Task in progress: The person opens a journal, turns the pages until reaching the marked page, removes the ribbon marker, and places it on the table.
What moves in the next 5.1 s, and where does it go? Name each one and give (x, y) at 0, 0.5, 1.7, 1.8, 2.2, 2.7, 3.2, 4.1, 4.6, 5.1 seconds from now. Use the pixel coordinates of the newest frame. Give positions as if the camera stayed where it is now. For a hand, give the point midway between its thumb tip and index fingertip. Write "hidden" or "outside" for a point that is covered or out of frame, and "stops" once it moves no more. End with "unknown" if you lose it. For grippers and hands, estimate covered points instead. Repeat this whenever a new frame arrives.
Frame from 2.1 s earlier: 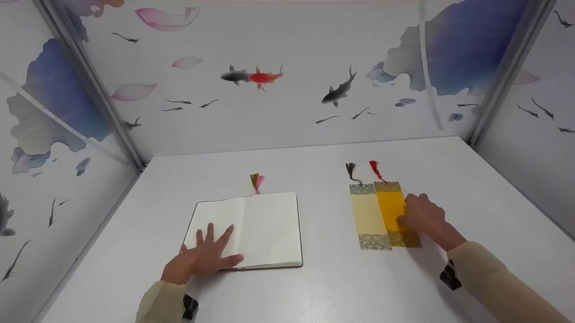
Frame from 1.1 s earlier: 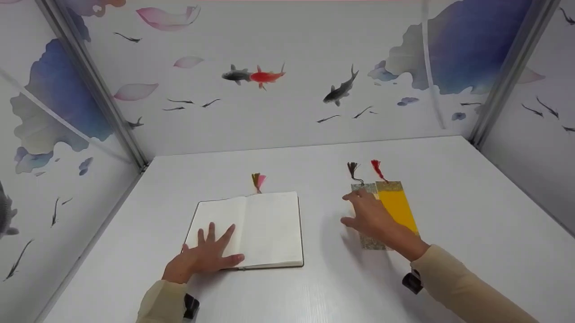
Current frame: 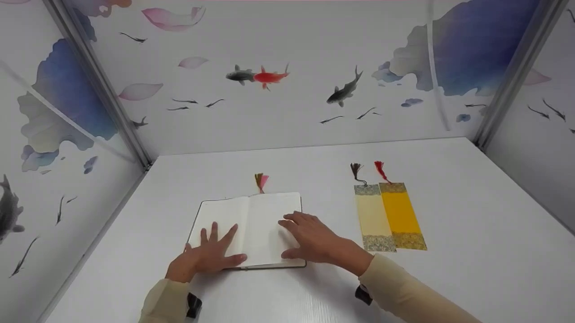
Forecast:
right hand: (286, 238) (277, 254) (292, 244) (294, 240) (301, 216) (300, 212) (291, 208) (255, 236) (252, 241) (251, 241)

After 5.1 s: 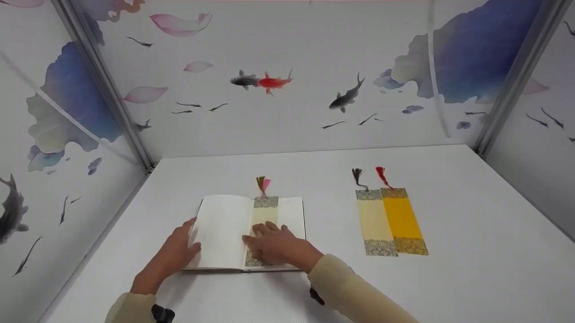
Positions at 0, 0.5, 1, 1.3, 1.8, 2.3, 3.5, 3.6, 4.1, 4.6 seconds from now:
cream bookmark with olive tassel: (263, 223) (263, 223) (263, 223) (263, 223) (263, 231) (266, 233) (320, 192) (331, 189) (382, 177) (400, 192)
left hand: (204, 230) (234, 238) unknown
right hand: (254, 244) (253, 247) (255, 245) (268, 225) (269, 233) (278, 231) (331, 187) (343, 183) (394, 172) unknown

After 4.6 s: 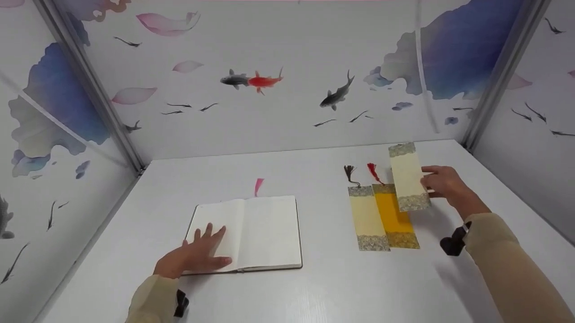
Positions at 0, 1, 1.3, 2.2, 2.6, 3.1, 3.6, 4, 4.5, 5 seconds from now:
cream bookmark with olive tassel: (390, 188) (426, 218) stops

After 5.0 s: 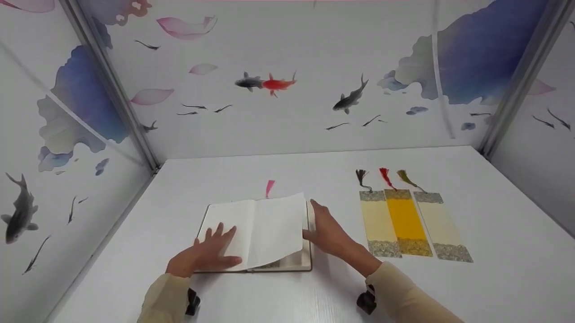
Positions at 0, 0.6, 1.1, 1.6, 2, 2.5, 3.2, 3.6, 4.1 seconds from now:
pale yellow bookmark with pink tassel: (270, 187) (270, 187) (270, 187) (270, 187) (270, 187) (265, 233) (267, 231) (270, 228) (291, 206)
right hand: (307, 217) (265, 226) (253, 245) (265, 228) (277, 220) (275, 226) (277, 231) (280, 226) (302, 199)

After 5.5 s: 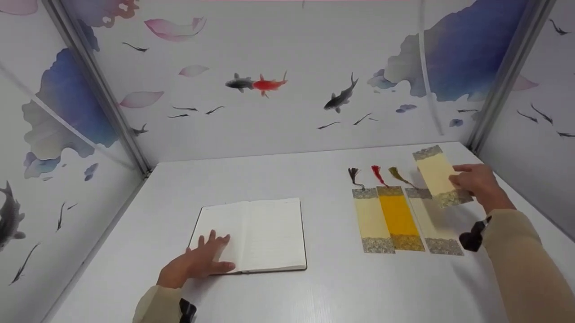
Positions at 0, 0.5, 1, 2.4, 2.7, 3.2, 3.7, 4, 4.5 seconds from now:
brown journal with blank pages: (248, 236) (248, 236) (248, 237) (247, 236) (247, 237) (246, 235) (248, 233) (268, 233) hidden
pale yellow bookmark with pink tassel: (441, 177) (460, 212) (465, 218) (455, 222) stops
right hand: (453, 173) (475, 208) (479, 225) (341, 223) (311, 233) (305, 234) (308, 226) (309, 222) unknown

